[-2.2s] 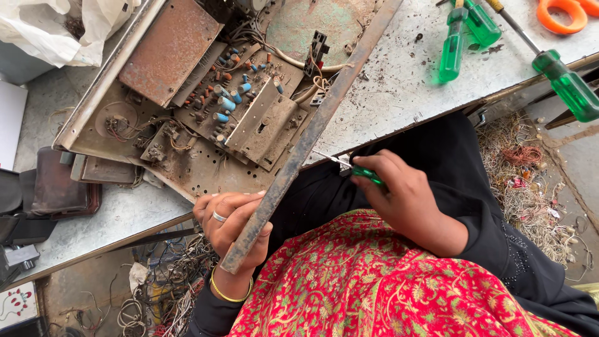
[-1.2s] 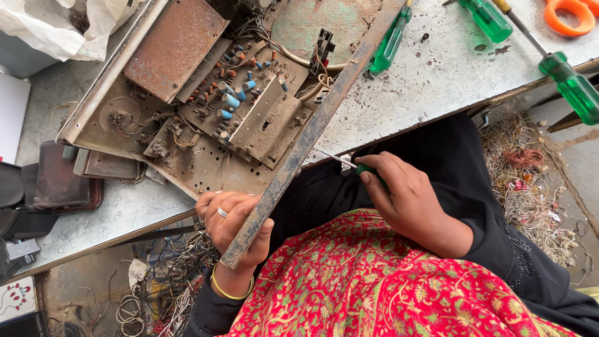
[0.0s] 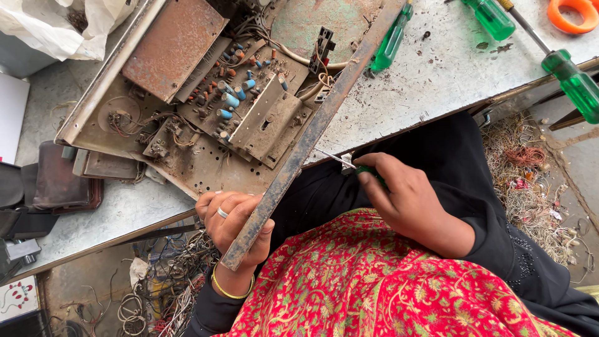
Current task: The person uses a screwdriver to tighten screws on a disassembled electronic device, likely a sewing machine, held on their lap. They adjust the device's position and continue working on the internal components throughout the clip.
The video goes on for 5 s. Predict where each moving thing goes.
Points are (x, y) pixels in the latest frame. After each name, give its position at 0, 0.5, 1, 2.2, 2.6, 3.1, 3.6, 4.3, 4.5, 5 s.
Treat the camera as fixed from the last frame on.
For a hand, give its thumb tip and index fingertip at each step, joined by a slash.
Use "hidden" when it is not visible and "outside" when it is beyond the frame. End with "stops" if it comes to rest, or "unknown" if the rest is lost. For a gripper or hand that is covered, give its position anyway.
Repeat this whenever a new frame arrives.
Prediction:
rusty open electronic device chassis: (246, 78) (239, 79) (209, 96) (152, 120) (193, 91) (203, 86) (198, 79) (273, 62) (275, 56) (272, 52)
small green-handled screwdriver: (359, 168) (356, 165) hidden hidden hidden hidden hidden (392, 154) (388, 149) (370, 149)
left hand: (274, 218)/(264, 198) (275, 215)/(265, 197) (267, 234)/(256, 202) (211, 267)/(202, 204) (268, 149)/(269, 148) (277, 142)/(275, 140) (266, 152)/(261, 150) (284, 147)/(287, 139) (285, 141)/(288, 133) (276, 133)/(285, 129)
right hand: (360, 178)/(359, 162) (358, 171)/(358, 158) (385, 169)/(377, 160) (416, 184)/(418, 160) (398, 177)/(395, 156) (399, 185)/(403, 171) (370, 201)/(363, 183) (385, 167)/(385, 150) (375, 160)/(378, 144) (360, 161)/(364, 149)

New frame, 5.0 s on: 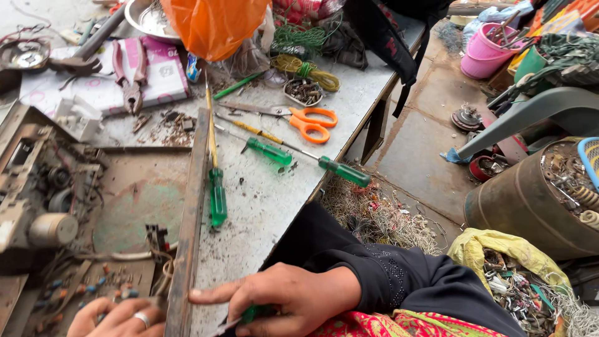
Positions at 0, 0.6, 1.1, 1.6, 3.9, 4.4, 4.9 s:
rusty open electronic device chassis: (98, 257) (100, 239) (46, 310) (51, 325) hidden hidden (98, 254)
small green-handled screwdriver: (249, 315) (256, 320) (261, 324) outside hidden hidden hidden
left hand: (148, 334)/(157, 321) (150, 328)/(153, 319) outside outside unknown
right hand: (247, 332)/(243, 320) (266, 315)/(252, 314) (266, 334)/(246, 327) outside outside/(229, 334) (256, 333)/(246, 324) outside/(256, 331)

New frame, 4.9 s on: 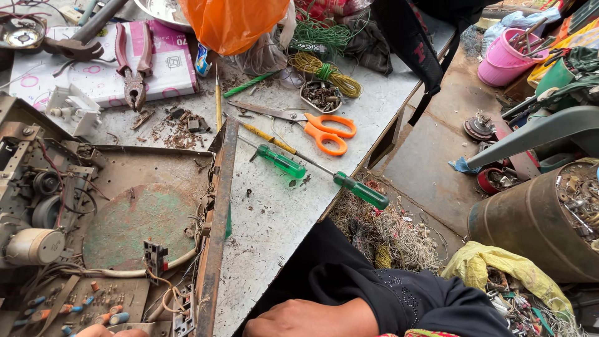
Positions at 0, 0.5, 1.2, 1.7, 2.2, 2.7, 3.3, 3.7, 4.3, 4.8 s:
rusty open electronic device chassis: (108, 243) (75, 309) (69, 326) (70, 324) (74, 327) (70, 329) (67, 319) (65, 318) (64, 320) (63, 323)
small green-handled screwdriver: hidden (263, 335) outside outside outside outside (252, 335) (241, 333) (259, 326) (262, 328)
left hand: outside/(147, 334) outside outside outside outside outside outside outside stops
right hand: outside/(270, 336) outside/(255, 336) outside outside outside outside outside/(251, 326) outside/(246, 329) outside/(258, 320) (271, 336)/(263, 321)

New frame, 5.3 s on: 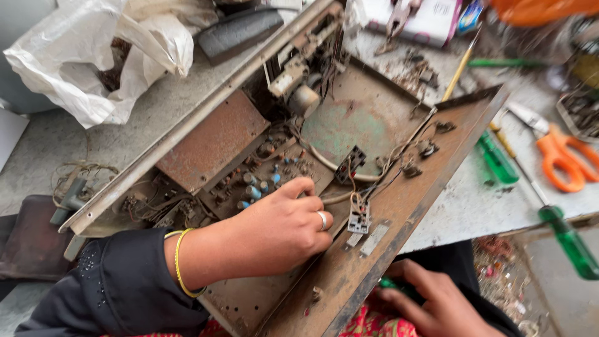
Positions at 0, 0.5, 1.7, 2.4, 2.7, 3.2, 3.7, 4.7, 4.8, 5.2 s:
small green-handled screwdriver: (387, 283) (380, 286) (379, 297) (367, 290) (375, 281) (379, 286) (376, 291) (377, 284) stops
left hand: (309, 247)/(303, 245) (306, 244)/(305, 242) (307, 244)/(314, 238) (307, 243)/(308, 242) (308, 247)/(305, 245) (307, 249)/(303, 245) (307, 246)/(307, 241) (313, 249)/(319, 240) stops
right hand: (388, 296)/(389, 276) (382, 289)/(376, 287) (381, 282)/(372, 308) (372, 283)/(360, 294) (370, 292)/(372, 271) (375, 294)/(377, 276) (382, 291)/(371, 276) (376, 294)/(371, 278) stops

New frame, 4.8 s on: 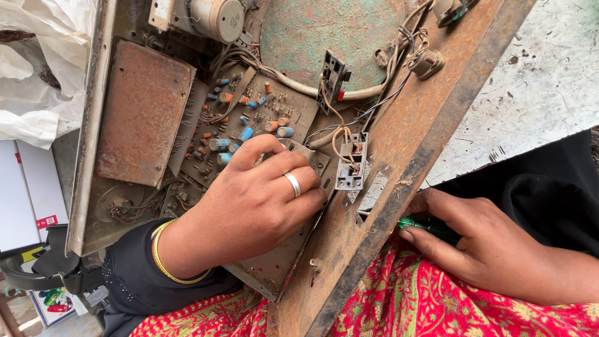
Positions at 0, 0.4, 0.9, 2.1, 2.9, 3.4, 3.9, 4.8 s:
rusty open electronic device chassis: (263, 122) (262, 122) (265, 120) (276, 67) (274, 65) (276, 66) (279, 67) (281, 78)
left hand: (307, 213)/(313, 200) (307, 210)/(311, 199) (309, 210)/(312, 200) (309, 168)/(307, 165) (311, 166)/(306, 164) unknown
right hand: (408, 238)/(404, 219) (408, 241)/(405, 220) (407, 243)/(403, 223) (411, 233)/(423, 211) (416, 234)/(418, 213) (420, 235)/(416, 216) (417, 239)/(418, 219) (425, 239)/(424, 221)

